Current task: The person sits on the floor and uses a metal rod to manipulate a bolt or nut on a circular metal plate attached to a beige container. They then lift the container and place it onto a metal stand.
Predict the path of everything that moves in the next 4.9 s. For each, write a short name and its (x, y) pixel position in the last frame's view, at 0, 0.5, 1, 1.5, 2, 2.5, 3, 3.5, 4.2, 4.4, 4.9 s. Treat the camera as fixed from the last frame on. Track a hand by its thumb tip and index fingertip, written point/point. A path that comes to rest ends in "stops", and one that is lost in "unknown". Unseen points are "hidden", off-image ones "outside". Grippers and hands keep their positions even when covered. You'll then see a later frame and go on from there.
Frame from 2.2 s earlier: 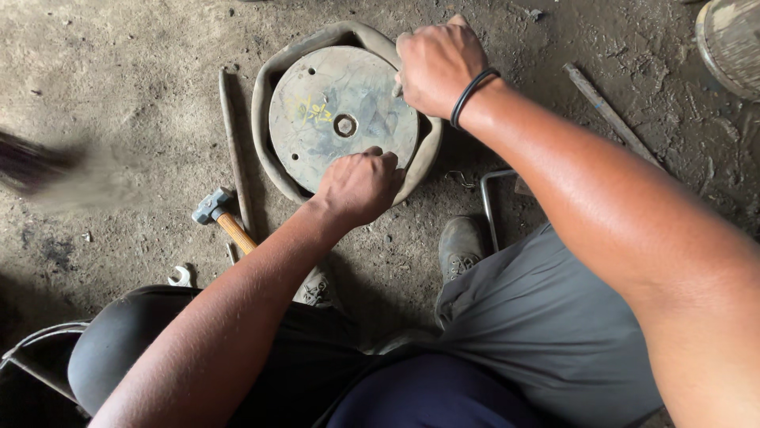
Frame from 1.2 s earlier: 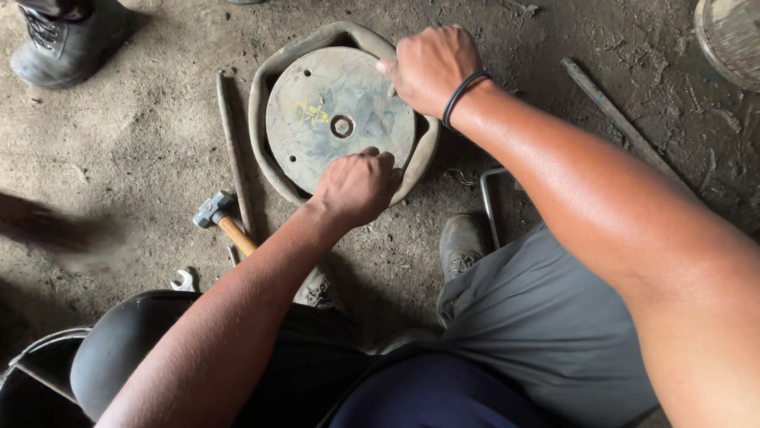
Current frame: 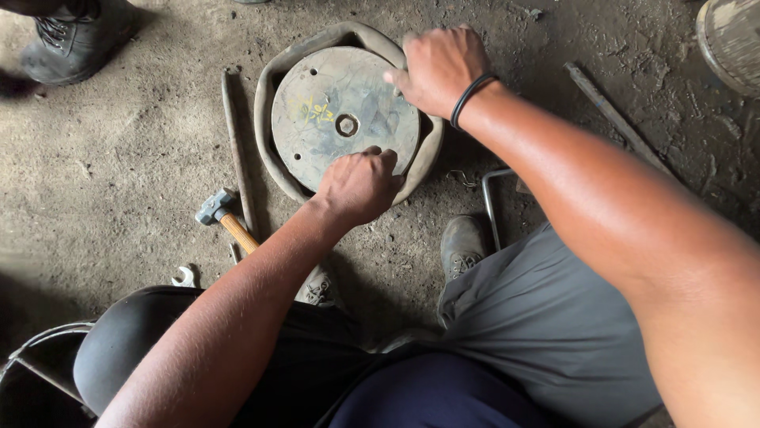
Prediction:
beige container with round metal plate: (347, 117) (348, 114) (348, 109) (342, 110) (345, 111) (353, 115) (397, 84) (425, 116) (456, 91) (478, 109) (511, 183)
long steel bolt: (397, 90) (398, 87) (398, 81) (398, 75) (398, 69) (408, 72) outside outside (579, 68) hidden hidden
left hand: (399, 178)/(385, 171) (406, 167)/(372, 181) (379, 168)/(374, 179) (377, 169)/(372, 178) (370, 163)/(346, 148) (279, 117)/(277, 125) (334, 76)/(314, 45) (352, 177)/(378, 162) (355, 68)/(377, 81) (380, 80)/(393, 95) (462, 145)/(442, 136)
right hand: (393, 72)/(421, 65) (393, 69)/(417, 61) (393, 73)/(409, 38) (374, 116)/(375, 74) (387, 171)/(384, 148) (383, 155)/(393, 157) outside outside (619, 85)/(607, 84) (595, 130)/(584, 131) (537, 204)/(524, 202)

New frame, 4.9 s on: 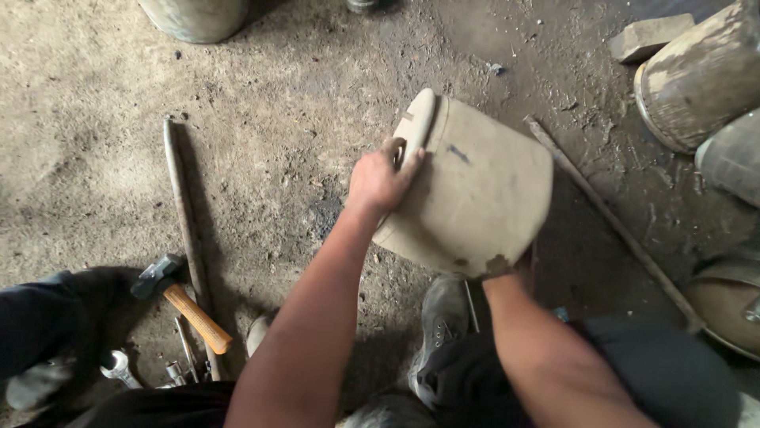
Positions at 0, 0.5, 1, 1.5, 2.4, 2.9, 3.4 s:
beige container with round metal plate: (463, 185) (465, 200) (449, 189) (339, 133) (304, 73) (318, 74) (335, 67)
long steel bolt: hidden hidden hidden hidden (404, 91) (411, 82) (424, 89)
left hand: (417, 152)/(396, 143) (406, 113)/(400, 118) (376, 120)/(378, 124) (223, 59)/(236, 76) (330, 100)/outside (320, 81)/(310, 37) (339, 86)/outside
right hand: (487, 203)/(475, 202) (487, 220)/(473, 215) (478, 213)/(462, 205) (409, 173)/(392, 165) (444, 178)/(455, 168) (559, 251)/(581, 247) (586, 249)/(593, 245)

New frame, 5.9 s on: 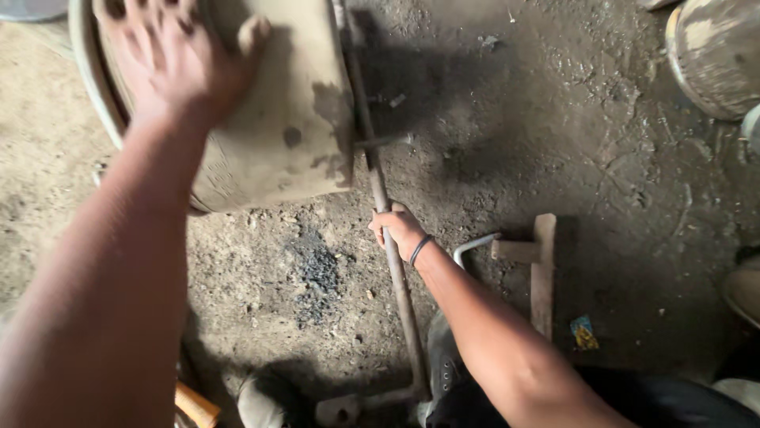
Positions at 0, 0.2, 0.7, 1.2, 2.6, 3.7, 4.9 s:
beige container with round metal plate: (226, 89) (237, 92) (265, 90) (269, 87) (285, 103) (272, 77) (230, 34)
long metal rod with socket end: (382, 208) (374, 200) (365, 200) (355, 190) (380, 206) hidden (358, 149)
long steel bolt: (385, 101) (386, 96) (410, 77) (410, 68) (414, 84) (414, 77) (370, 24)
left hand: (260, 32)/outside (283, 62)/outside (311, 122)/(238, 60) (314, 137)/(244, 74) (196, 45)/(186, 31) outside outside/(93, 19)
right hand: (372, 221)/(377, 219) (362, 217)/(367, 212) (354, 227)/(357, 222) (355, 222)/(365, 221) (368, 162)/(361, 177) (363, 152)/(359, 135) (358, 182)/(368, 183)

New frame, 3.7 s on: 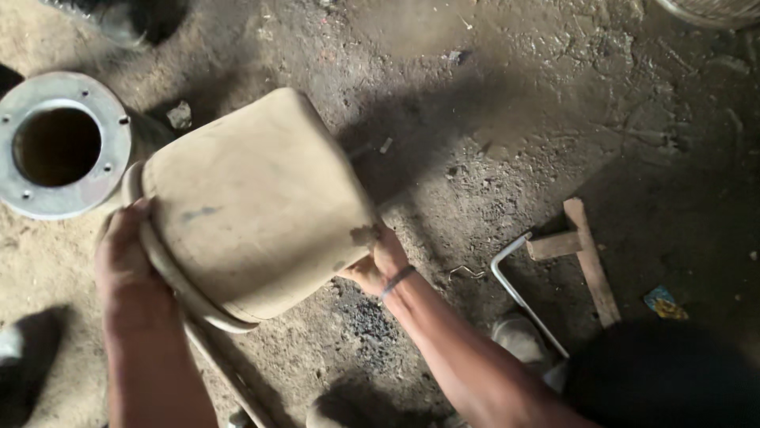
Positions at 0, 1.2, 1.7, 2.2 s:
beige container with round metal plate: (252, 208) (211, 179) hidden hidden
long steel bolt: (370, 150) (321, 111) hidden hidden
left hand: (137, 205)/(144, 187) (95, 201)/(110, 223) unknown
right hand: (349, 237)/(344, 217) (367, 240)/(377, 235) (367, 250)/(379, 236) (437, 239)/(447, 234)

